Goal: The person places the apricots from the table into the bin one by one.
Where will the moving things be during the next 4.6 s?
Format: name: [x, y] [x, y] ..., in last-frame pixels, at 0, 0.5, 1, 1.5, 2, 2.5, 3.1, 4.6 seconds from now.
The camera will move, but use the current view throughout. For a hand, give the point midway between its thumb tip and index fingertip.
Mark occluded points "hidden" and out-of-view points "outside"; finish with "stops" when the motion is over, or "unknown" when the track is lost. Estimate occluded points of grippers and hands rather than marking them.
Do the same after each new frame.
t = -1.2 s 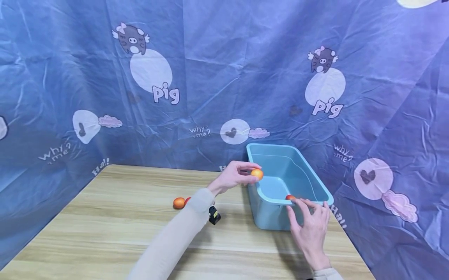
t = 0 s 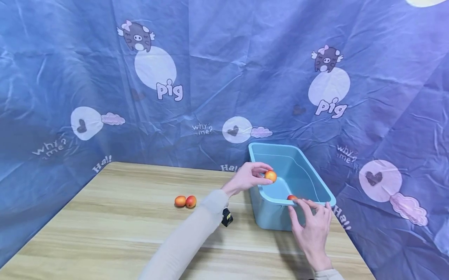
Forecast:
left hand: [278, 178] [279, 177] [278, 178] [275, 175] [259, 170] [232, 168] [212, 169] [178, 187]

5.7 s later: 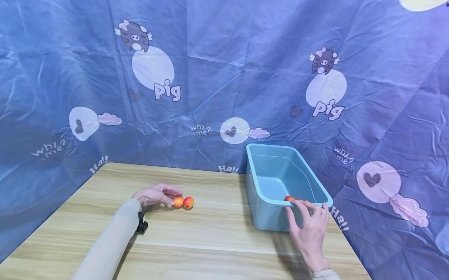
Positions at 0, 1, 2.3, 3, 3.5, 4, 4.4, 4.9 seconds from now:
orange apricot: [177, 202] [178, 201] [180, 190] [195, 180] [204, 178] [212, 174] [224, 173] [232, 171]
left hand: [180, 201] [182, 204] [184, 192] [200, 183] [209, 180] [218, 176] [230, 175] [238, 172]

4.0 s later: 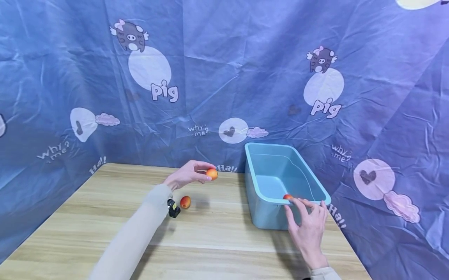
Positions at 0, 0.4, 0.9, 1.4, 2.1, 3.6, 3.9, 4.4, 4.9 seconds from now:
orange apricot: [211, 174] [222, 173] [231, 171] [237, 169] [254, 168] [267, 176] [268, 176] hidden hidden
left hand: [217, 176] [228, 175] [236, 172] [244, 169] [260, 168] [276, 176] [276, 177] [275, 177] [270, 176]

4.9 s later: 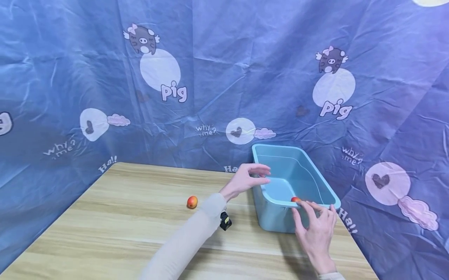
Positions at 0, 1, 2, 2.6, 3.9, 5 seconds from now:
left hand: [276, 176] [234, 174] [201, 189] [197, 195] [196, 202] [196, 199]

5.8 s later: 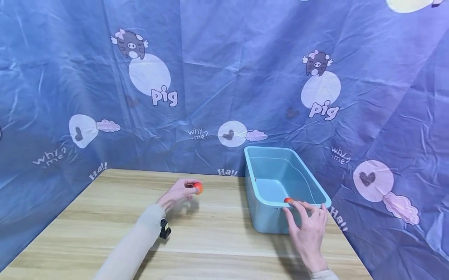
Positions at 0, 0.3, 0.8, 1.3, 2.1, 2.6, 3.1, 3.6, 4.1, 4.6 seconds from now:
red-orange apricot: [197, 187] [202, 182] [205, 178] [209, 174] [225, 174] [238, 176] [250, 175] [262, 178] [265, 179] [266, 180]
left hand: [204, 189] [209, 184] [211, 178] [215, 174] [231, 174] [246, 176] [256, 175] [270, 179] stops

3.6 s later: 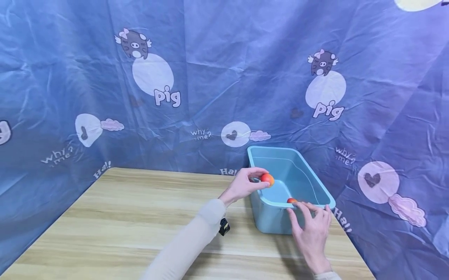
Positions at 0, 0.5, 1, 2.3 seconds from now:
left hand: [275, 181] [277, 181] [279, 182] [261, 178]
right hand: [298, 209] [298, 208] [297, 208] [288, 208]

